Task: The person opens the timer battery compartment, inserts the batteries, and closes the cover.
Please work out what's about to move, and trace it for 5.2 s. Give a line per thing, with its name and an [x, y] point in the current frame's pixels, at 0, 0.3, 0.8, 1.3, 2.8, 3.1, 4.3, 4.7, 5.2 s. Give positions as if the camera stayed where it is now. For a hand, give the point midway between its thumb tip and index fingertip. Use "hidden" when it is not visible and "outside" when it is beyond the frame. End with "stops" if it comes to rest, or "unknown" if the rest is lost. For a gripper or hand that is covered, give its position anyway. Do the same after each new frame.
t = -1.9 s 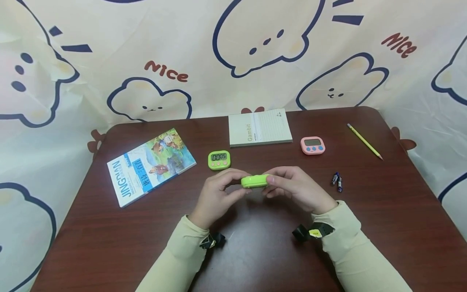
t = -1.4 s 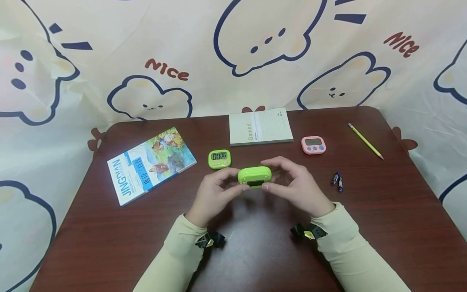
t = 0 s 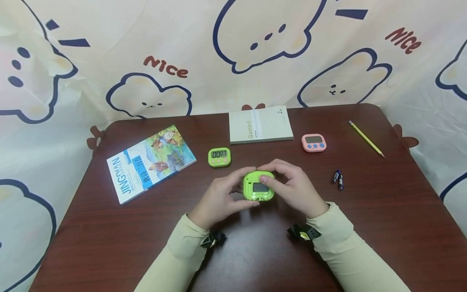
green battery cover: [258, 175] [258, 174] [267, 163] [285, 173] [282, 199] stops
small dark battery: [341, 182] [341, 182] [341, 182] hidden hidden hidden [335, 168] [308, 168] [270, 177]
left hand: [253, 187] [254, 187] [249, 185] [246, 182] [245, 181] [245, 181] [249, 184] [251, 186] [254, 188]
right hand: [254, 175] [253, 173] [268, 164] [282, 177] [307, 190] [326, 183] [332, 171] [303, 171] [265, 179]

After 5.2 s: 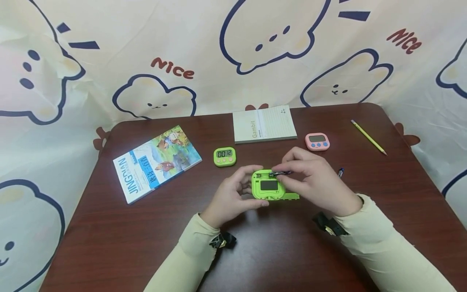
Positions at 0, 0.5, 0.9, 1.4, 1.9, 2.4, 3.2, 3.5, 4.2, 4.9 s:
green battery cover: [291, 196] [291, 196] [291, 196] [291, 196] [291, 196] [289, 196] [277, 170] [274, 161] [262, 170] [263, 167]
small dark battery: [280, 174] [268, 173] [267, 174] [264, 174] [266, 174] [266, 173] [267, 174] [267, 175] [263, 176] hidden
right hand: [272, 177] [273, 168] [272, 172] [270, 173] [276, 170] [287, 189] [282, 171] [279, 161] [265, 171] [261, 178]

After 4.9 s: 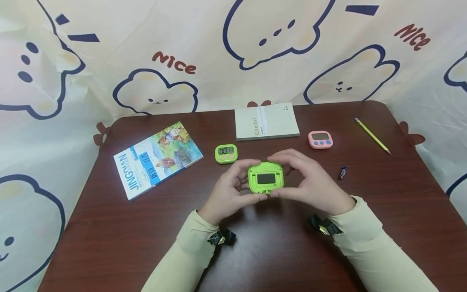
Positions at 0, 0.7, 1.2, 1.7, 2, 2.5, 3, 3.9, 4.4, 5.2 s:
green digital timer: [266, 178] [266, 180] [269, 178] [268, 180] [267, 176] [267, 177] [268, 179] [267, 177] [268, 176] [268, 159]
left hand: [258, 180] [259, 181] [260, 179] [255, 179] [255, 179] [257, 178] [259, 179] [258, 178] [259, 175] [256, 161]
right hand: [264, 176] [265, 182] [267, 178] [266, 178] [265, 176] [269, 180] [270, 176] [265, 178] [266, 176] [266, 160]

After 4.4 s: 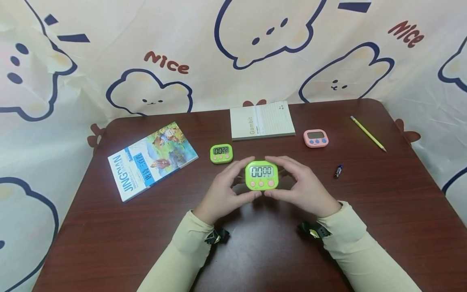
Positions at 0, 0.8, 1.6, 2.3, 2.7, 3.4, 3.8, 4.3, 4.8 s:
green digital timer: [261, 175] [262, 158] [264, 147] stops
left hand: [253, 175] [251, 160] [253, 148] [252, 149] [251, 149] [261, 138] [293, 140] [304, 146] [301, 139]
right hand: [260, 176] [261, 160] [262, 148] [261, 149] [261, 149] [285, 141] [309, 134] [314, 138] [308, 141]

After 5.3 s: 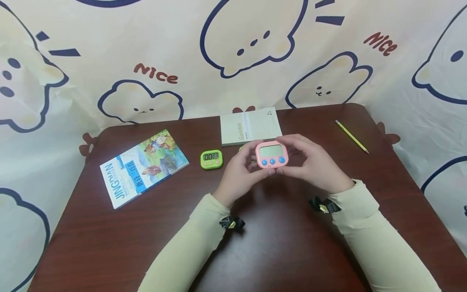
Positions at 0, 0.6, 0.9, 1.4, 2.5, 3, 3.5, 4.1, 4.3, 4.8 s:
pink digital timer: [271, 154] [252, 176] [248, 179] [245, 180] [246, 181] [248, 183] [245, 179] [245, 180] [245, 180] [248, 184]
left hand: [265, 156] [245, 178] [243, 181] [241, 179] [243, 180] [237, 184] [235, 182] [236, 183] [237, 181] [242, 183]
right hand: [272, 157] [252, 177] [251, 179] [252, 174] [248, 181] [250, 180] [247, 178] [248, 180] [248, 179] [253, 175]

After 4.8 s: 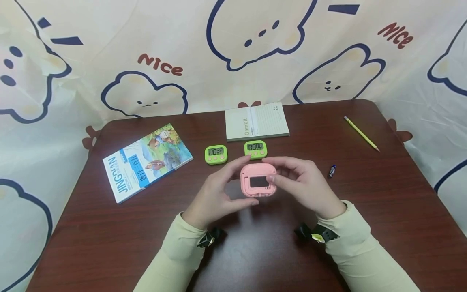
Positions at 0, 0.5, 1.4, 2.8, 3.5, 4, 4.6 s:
pink battery cover: [258, 169] [261, 173] [260, 170] [285, 194] stops
left hand: [249, 180] [256, 187] [255, 184] [246, 178] stops
right hand: [261, 171] [257, 172] [257, 171] [282, 194] [285, 197] [308, 184] [328, 172]

